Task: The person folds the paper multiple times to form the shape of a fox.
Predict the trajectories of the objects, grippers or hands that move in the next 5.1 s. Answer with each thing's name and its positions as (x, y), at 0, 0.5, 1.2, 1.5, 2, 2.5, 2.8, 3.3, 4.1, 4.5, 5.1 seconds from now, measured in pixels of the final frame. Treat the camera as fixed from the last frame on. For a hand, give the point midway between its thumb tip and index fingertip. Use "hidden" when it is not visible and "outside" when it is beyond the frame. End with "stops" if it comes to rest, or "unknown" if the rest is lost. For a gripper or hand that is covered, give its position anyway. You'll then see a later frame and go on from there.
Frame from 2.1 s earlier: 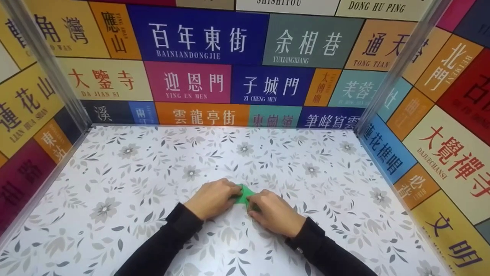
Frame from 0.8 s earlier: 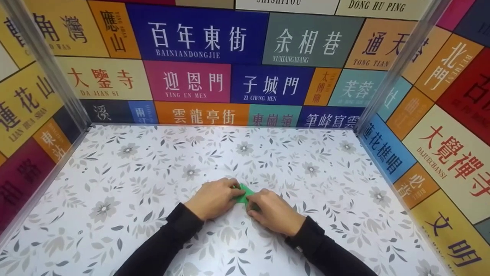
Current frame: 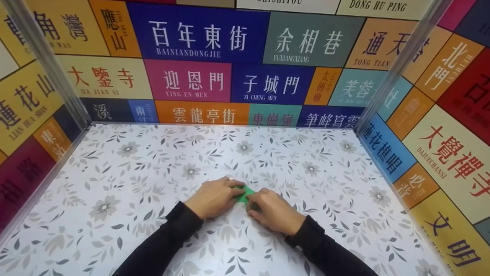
right hand: (253, 208) (253, 208) (259, 195) (266, 185) (256, 182) (253, 182) (253, 182) (256, 185) (260, 189) (263, 191) (267, 194)

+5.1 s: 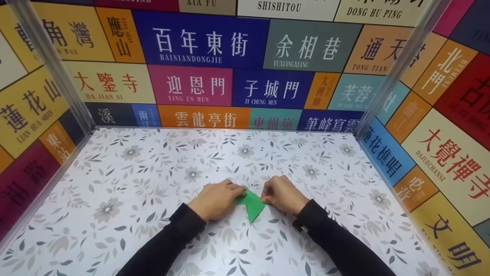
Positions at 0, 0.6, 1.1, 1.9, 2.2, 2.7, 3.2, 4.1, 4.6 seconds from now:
green origami paper: (250, 203) (252, 202) (251, 202) (249, 202) (248, 203) (244, 198) (241, 197) stops
left hand: (246, 190) (246, 191) (246, 190) (246, 191) (246, 192) (242, 191) (223, 183) (218, 186) (220, 182)
right hand: (268, 197) (273, 197) (271, 191) (257, 193) stops

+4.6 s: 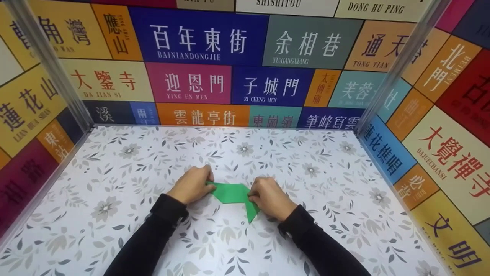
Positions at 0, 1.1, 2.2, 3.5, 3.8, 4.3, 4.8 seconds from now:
left hand: (219, 181) (222, 182) (237, 193) (248, 202) (246, 205) (244, 204) (242, 204)

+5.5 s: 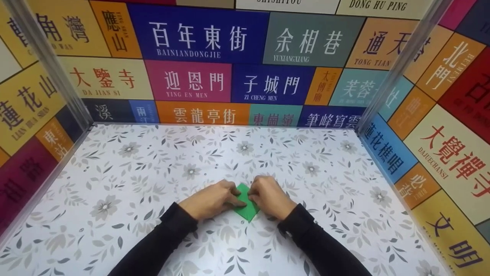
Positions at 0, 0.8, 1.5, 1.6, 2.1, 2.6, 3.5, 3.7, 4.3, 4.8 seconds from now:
left hand: (244, 203) (244, 202) (240, 188) (240, 185) (245, 178) (244, 178) (235, 186) (233, 189) (226, 196) (227, 196)

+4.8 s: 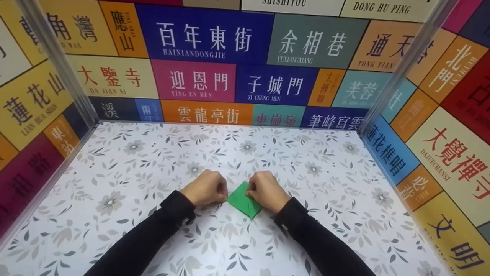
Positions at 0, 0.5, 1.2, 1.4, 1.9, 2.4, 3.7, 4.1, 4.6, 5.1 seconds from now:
green origami paper: (245, 201) (245, 201) (246, 201) (246, 201) (247, 201) (246, 201) (248, 198) (248, 194) (246, 187) (246, 178)
left hand: (230, 194) (238, 193) (240, 194) (241, 194) (240, 193) (240, 193) (239, 189) (236, 184) (229, 176) (224, 171)
right hand: (251, 188) (252, 189) (252, 187) (253, 186) (252, 186) (252, 185) (252, 183) (254, 178) (255, 172) (257, 165)

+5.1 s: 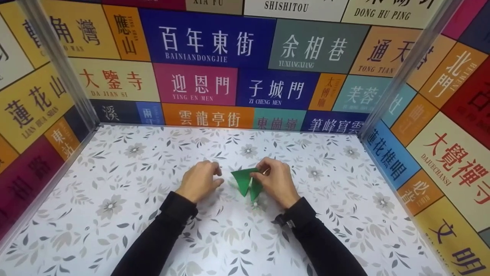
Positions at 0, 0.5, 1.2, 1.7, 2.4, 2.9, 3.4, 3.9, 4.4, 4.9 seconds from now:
green origami paper: (247, 182) (247, 167) (246, 177) (244, 182) stops
left hand: (226, 175) (221, 170) (218, 167) (219, 167) (220, 169) (223, 170) (233, 176) (244, 187) (245, 191) (246, 193)
right hand: (259, 169) (259, 164) (259, 176) (256, 185) (254, 194) stops

